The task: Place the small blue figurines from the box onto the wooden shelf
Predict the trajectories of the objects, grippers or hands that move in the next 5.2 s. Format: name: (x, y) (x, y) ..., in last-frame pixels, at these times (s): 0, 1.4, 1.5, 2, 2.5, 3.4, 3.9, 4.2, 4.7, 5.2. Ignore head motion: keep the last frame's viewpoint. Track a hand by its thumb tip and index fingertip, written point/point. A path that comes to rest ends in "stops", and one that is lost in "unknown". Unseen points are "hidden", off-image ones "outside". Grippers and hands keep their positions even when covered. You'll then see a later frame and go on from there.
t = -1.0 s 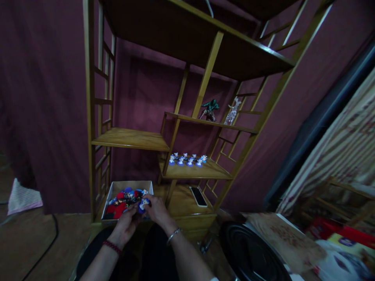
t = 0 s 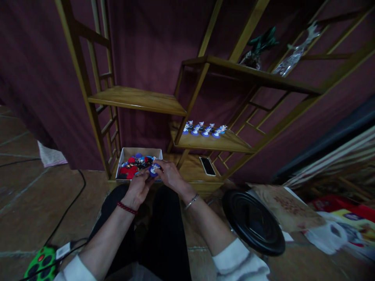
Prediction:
small blue figurine: (154, 169) (164, 172) (166, 173) (175, 171) (185, 169) (208, 173) (227, 168) (239, 166) (243, 163) (250, 165)
left hand: (151, 171)/(153, 167) (162, 176)/(163, 172) (163, 178)/(164, 174) (171, 174)/(174, 169) (181, 172)/(183, 167) (207, 175)/(205, 171) (227, 171)/(223, 168) (239, 169)/(236, 166) (242, 169)/(244, 164) (249, 169)/(250, 165)
right hand: (156, 169)/(151, 163) (165, 174)/(165, 175) (166, 176)/(167, 177) (176, 174)/(176, 174) (183, 175)/(185, 174) (206, 178)/(204, 170) (227, 173)/(226, 166) (235, 172)/(234, 164) (240, 169)/(238, 162) (252, 168)/(245, 165)

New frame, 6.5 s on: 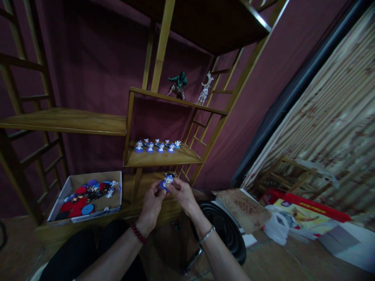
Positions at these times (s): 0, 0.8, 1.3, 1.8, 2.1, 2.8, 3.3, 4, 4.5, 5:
small blue figurine: (168, 182) (166, 180) (164, 174) (167, 171) (168, 168) (187, 158) (186, 154) (184, 151) (182, 150) (181, 149)
left hand: (168, 190)/(166, 182) (164, 190)/(164, 180) (162, 181)/(161, 174) (166, 179)/(165, 172) (167, 175)/(166, 168) (180, 164)/(185, 159) (184, 162)/(187, 159) (187, 160)/(186, 159) (187, 159)/(183, 157) (187, 159)/(183, 157)
right hand: (166, 185)/(165, 182) (164, 184)/(163, 182) (163, 177)/(162, 173) (166, 174)/(165, 171) (168, 171)/(167, 169) (185, 159)/(185, 157) (185, 154)/(185, 153) (184, 152)/(183, 151) (183, 151)/(181, 150) (182, 151)/(180, 149)

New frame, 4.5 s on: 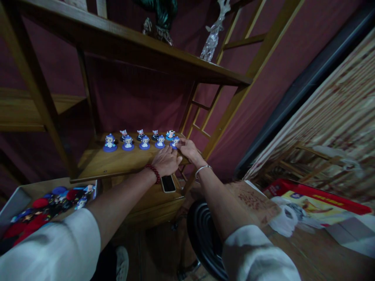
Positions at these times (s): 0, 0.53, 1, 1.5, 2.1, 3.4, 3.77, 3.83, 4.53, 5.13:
left hand: (181, 157)/(176, 154) (181, 157)/(175, 153) (181, 156)/(175, 152) (181, 157)/(176, 151) (181, 157)/(175, 152) (179, 156)/(177, 151) (171, 161)/(176, 157) (170, 164)/(175, 159) (157, 181)/(165, 172) (155, 187)/(162, 182)
right hand: (176, 144)/(174, 143) (175, 144)/(173, 142) (175, 144)/(172, 140) (175, 143)/(172, 141) (176, 144)/(172, 139) (180, 144)/(177, 138) (185, 146)/(184, 142) (185, 148)/(183, 144) (184, 160)/(181, 153) (179, 152)/(178, 145)

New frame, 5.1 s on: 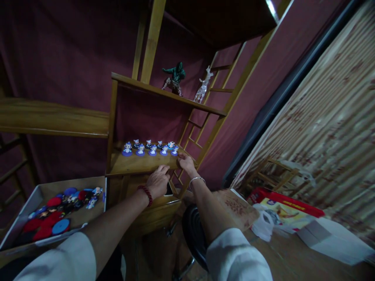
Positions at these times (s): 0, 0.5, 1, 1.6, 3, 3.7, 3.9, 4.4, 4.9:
left hand: (165, 183)/(169, 181) (165, 183)/(168, 184) (149, 168)/(154, 167) (131, 163)/(135, 161) (134, 161)/(132, 157) (133, 161)/(132, 157) (133, 161)/(132, 157) (131, 162)/(131, 158) (130, 161)/(128, 154)
right hand: (179, 160)/(178, 154) (177, 154)/(179, 150) (164, 149)/(162, 148) (145, 153)/(145, 151) (146, 155)/(143, 153) (146, 156)/(143, 153) (146, 155)/(143, 153) (149, 156)/(147, 155) (154, 158)/(152, 158)

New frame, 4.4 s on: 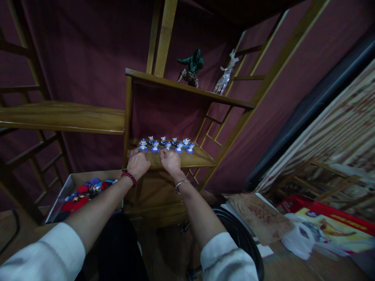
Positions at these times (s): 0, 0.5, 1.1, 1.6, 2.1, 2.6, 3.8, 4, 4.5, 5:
left hand: (146, 158)/(146, 154) (145, 157)/(143, 150) (146, 151)/(142, 147) stops
right hand: (163, 153)/(161, 152) (168, 155)/(166, 155) (166, 155)/(165, 157) (160, 152)/(161, 150) (155, 149)/(158, 151) (151, 148)/(155, 149) (167, 149)/(171, 144) (166, 150)/(170, 145) (162, 149)/(165, 145) (162, 148)/(166, 143)

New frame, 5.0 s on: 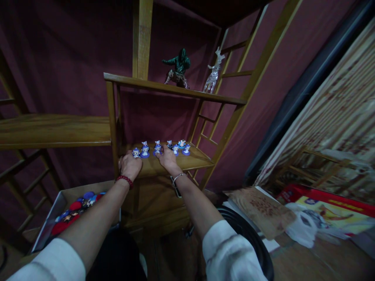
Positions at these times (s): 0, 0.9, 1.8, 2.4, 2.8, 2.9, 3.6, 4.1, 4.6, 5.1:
small blue figurine: (136, 153) (136, 153) (136, 153) (137, 154) (137, 154) (137, 153) (136, 154) (136, 154) (138, 155) (147, 159)
left hand: (137, 157)/(135, 154) (138, 157)/(135, 154) (138, 156)/(135, 154) (138, 157)/(135, 155) (139, 156)/(135, 155) (138, 156)/(135, 155) (138, 156)/(135, 154) (139, 156)/(135, 155) (139, 159)/(136, 155) (148, 161)/(146, 157)
right hand: (157, 153)/(161, 147) (174, 152)/(179, 146) (169, 152)/(171, 149) (191, 153)/(195, 147) (184, 151)/(188, 147) (184, 151)/(187, 147) (180, 151)/(182, 147) (182, 152)/(184, 146) (188, 153)/(189, 148) (188, 152)/(188, 148)

